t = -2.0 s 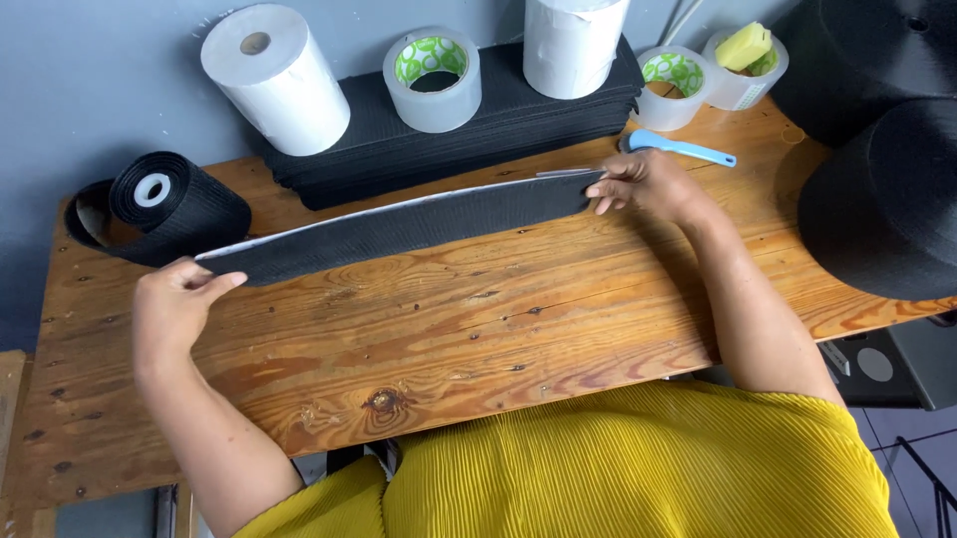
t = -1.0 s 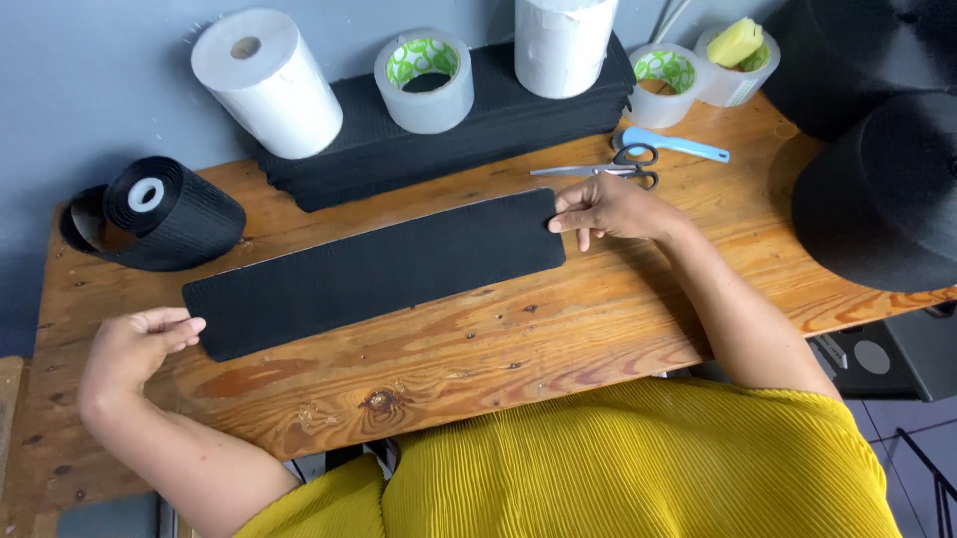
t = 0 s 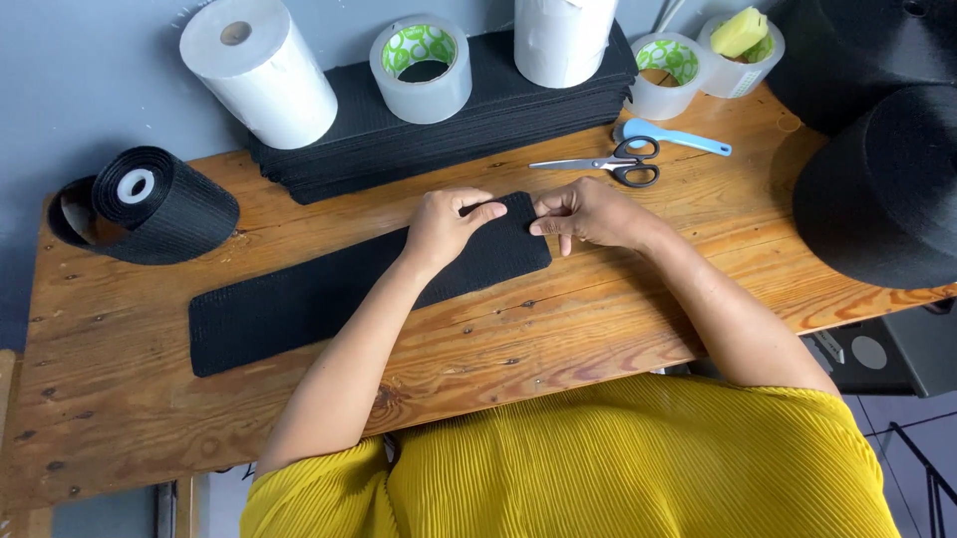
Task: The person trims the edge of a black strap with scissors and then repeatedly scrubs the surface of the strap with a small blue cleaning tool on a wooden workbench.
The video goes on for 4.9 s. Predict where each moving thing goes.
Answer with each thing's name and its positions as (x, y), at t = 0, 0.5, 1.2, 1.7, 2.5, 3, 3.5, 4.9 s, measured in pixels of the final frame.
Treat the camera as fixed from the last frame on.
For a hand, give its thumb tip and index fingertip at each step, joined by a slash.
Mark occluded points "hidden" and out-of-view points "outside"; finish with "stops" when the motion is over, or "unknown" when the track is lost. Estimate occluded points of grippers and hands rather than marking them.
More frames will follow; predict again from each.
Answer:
black-handled scissors: (607, 163) (607, 163) (607, 163) (607, 163) (604, 169) (556, 156) (519, 202) (511, 203)
left hand: (506, 202)/(499, 196) (511, 204)/(502, 207) (511, 206)/(495, 219) (510, 208)/(498, 207) (499, 200)/(489, 199) (485, 190)/(470, 188) (477, 188)/(464, 185) (477, 193)/(468, 197)
right hand: (542, 233)/(529, 224) (533, 233)/(521, 225) (520, 207)/(527, 211) (526, 210)/(526, 204) (625, 189)/(641, 161) (579, 186)/(565, 188) (523, 245)/(552, 219) (518, 241)/(543, 225)

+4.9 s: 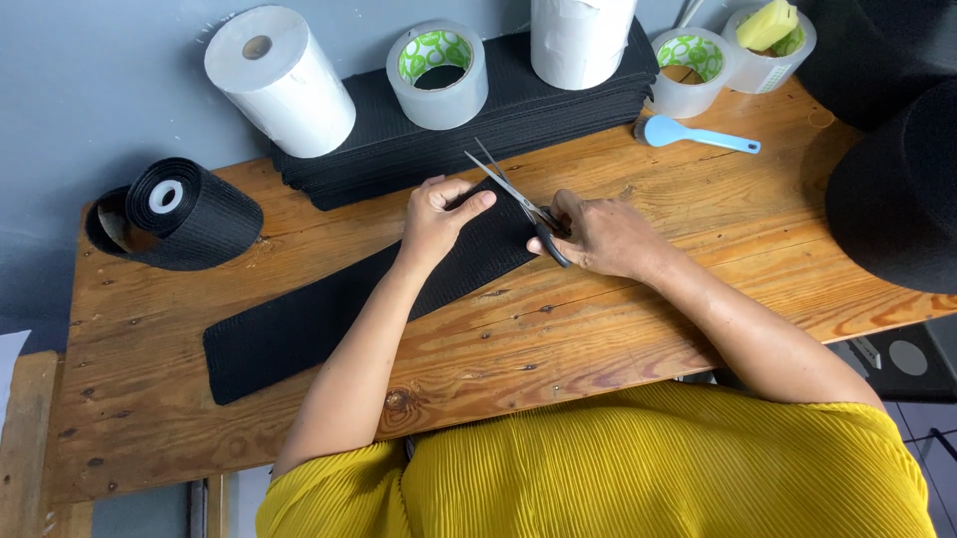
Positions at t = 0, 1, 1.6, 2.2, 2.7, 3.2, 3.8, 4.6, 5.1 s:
black-handled scissors: (526, 206) (641, 156) (641, 175) stops
left hand: (494, 195)/(484, 199) (511, 200)/(500, 201) (512, 207)/(497, 201) (520, 210)/(506, 206) (517, 210)/(503, 209) (514, 210)/(502, 209) (517, 212)/(502, 207) stops
right hand: (535, 243)/(560, 226) (667, 181)/(679, 151) (564, 186)/(561, 172) (536, 204)/(546, 209) (538, 207)/(542, 199) (543, 214)/(545, 211) (541, 220)/(540, 215) (533, 218)/(533, 214) (529, 221)/(532, 218)

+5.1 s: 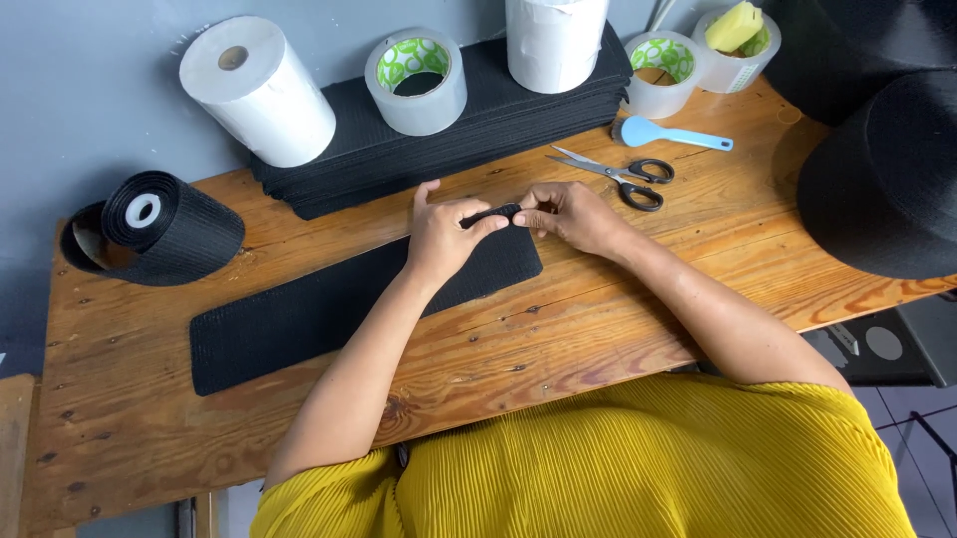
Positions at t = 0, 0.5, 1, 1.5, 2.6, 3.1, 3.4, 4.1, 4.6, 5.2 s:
long black strap with rounded corners: (368, 293) (368, 291) (367, 291) (373, 291) (368, 245) (368, 259) (368, 260) (431, 234) (440, 250) (434, 250)
left hand: (507, 219)/(491, 213) (507, 220)/(491, 211) (507, 221)/(491, 212) (498, 222)/(480, 212) (399, 234)/(393, 230) (473, 232)/(470, 204) (469, 221)/(467, 209) (277, 272)/(263, 255) stops
right hand: (515, 223)/(517, 220) (514, 225)/(517, 219) (516, 227)/(516, 220) (522, 217)/(527, 217) (555, 181)/(554, 178) (550, 184)/(548, 186) (544, 187)/(542, 187) (598, 144)/(624, 161) (586, 177)/(608, 194) (585, 188)/(588, 183)

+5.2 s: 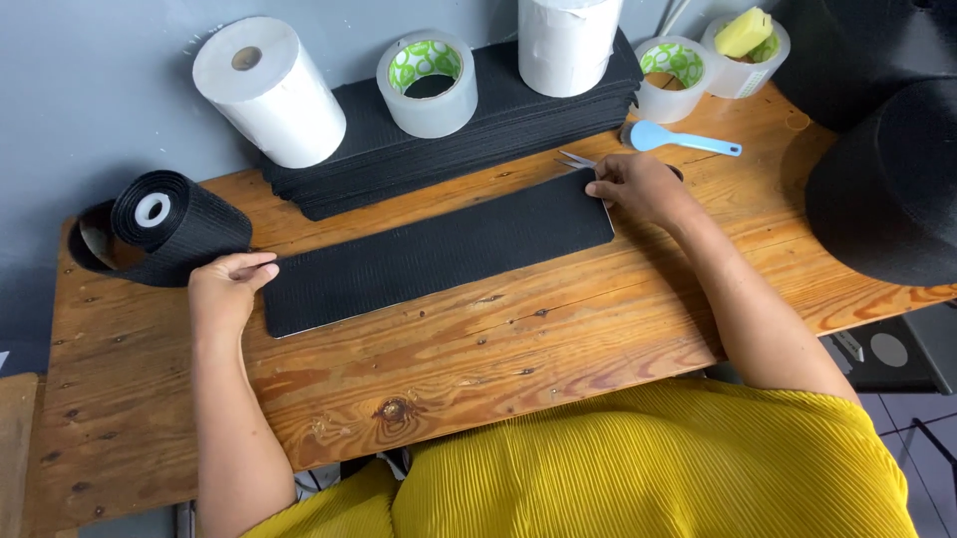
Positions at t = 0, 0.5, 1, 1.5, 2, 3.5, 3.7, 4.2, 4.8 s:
left hand: (278, 269)/(272, 256) (275, 270)/(263, 257) (278, 276)/(270, 263) (278, 276)/(270, 262) (277, 275)/(269, 259) (247, 326)/(254, 320) (268, 334)/(277, 324) (336, 294)/(334, 244) (456, 287)/(446, 222)
right hand: (592, 191)/(594, 186) (593, 195)/(594, 176) (590, 197)/(590, 171) (573, 267)/(551, 181) (568, 250)/(555, 172) (618, 218)/(598, 222) (613, 229)/(590, 235) (594, 218)/(584, 202) (641, 171)/(646, 154)

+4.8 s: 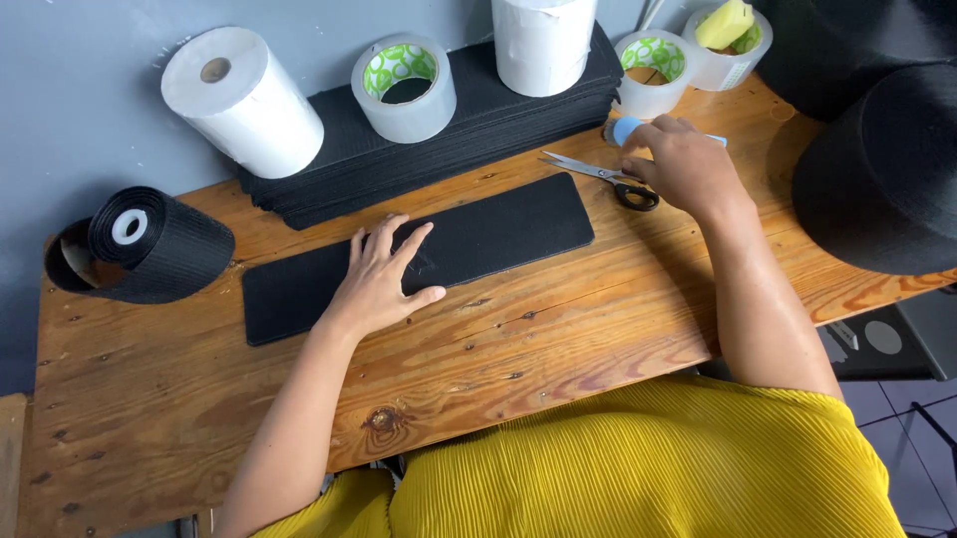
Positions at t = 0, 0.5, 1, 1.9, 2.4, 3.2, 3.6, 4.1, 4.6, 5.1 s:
small light blue brush: (667, 136) (661, 132) (519, 205) (530, 291) (550, 215) (570, 186) (573, 169) (540, 178) (556, 163) (596, 240)
left hand: (443, 291)/(430, 226) (446, 288)/(431, 223) (451, 286)/(431, 217) (453, 283)/(430, 217) (451, 284)/(430, 218) (453, 285)/(431, 218) (462, 285)/(429, 207) (459, 285)/(451, 227) (453, 294)/(447, 233) (477, 286)/(476, 233)
right hand: (627, 166)/(632, 149) (655, 143)/(658, 121) (514, 206)/(509, 185) (532, 287)/(526, 291) (556, 214)/(533, 210) (576, 192)/(555, 174) (570, 177)/(564, 158) (528, 186)/(521, 170) (546, 169)/(547, 139) (590, 239)/(593, 241)

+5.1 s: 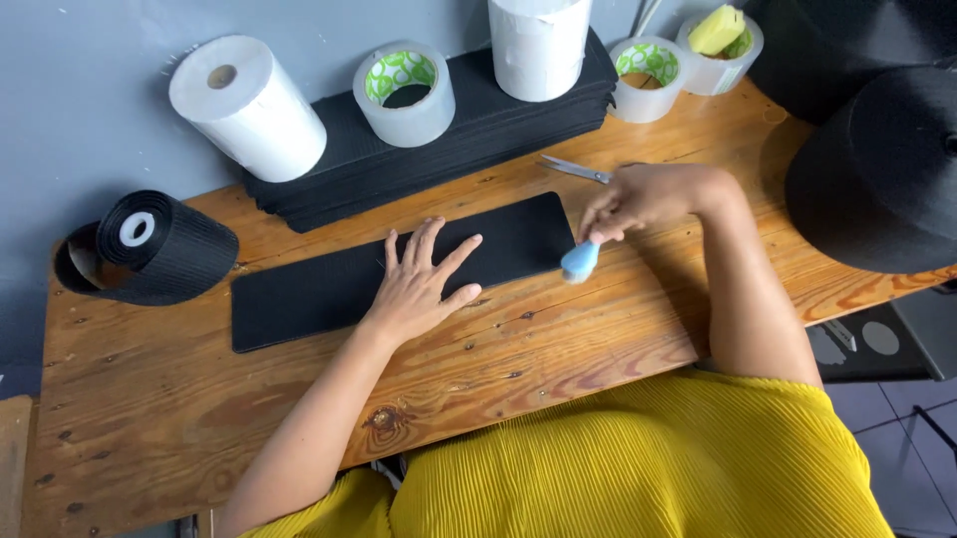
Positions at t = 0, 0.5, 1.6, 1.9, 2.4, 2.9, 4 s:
small light blue brush: (594, 241) (580, 197) (520, 205) (527, 189) (512, 194) (563, 202) (567, 182)
left hand: (477, 288)/(476, 237) (479, 287)/(478, 237) (481, 288)/(459, 227) (483, 291)/(453, 217) (484, 291)/(441, 207) (482, 294)/(453, 213) (530, 282)/(520, 223)
right hand: (588, 241)/(591, 243) (585, 193)/(576, 199) (499, 211)/(499, 199) (511, 198)/(505, 184) (495, 201)/(490, 184) (555, 212)/(548, 201) (550, 188)/(550, 175)

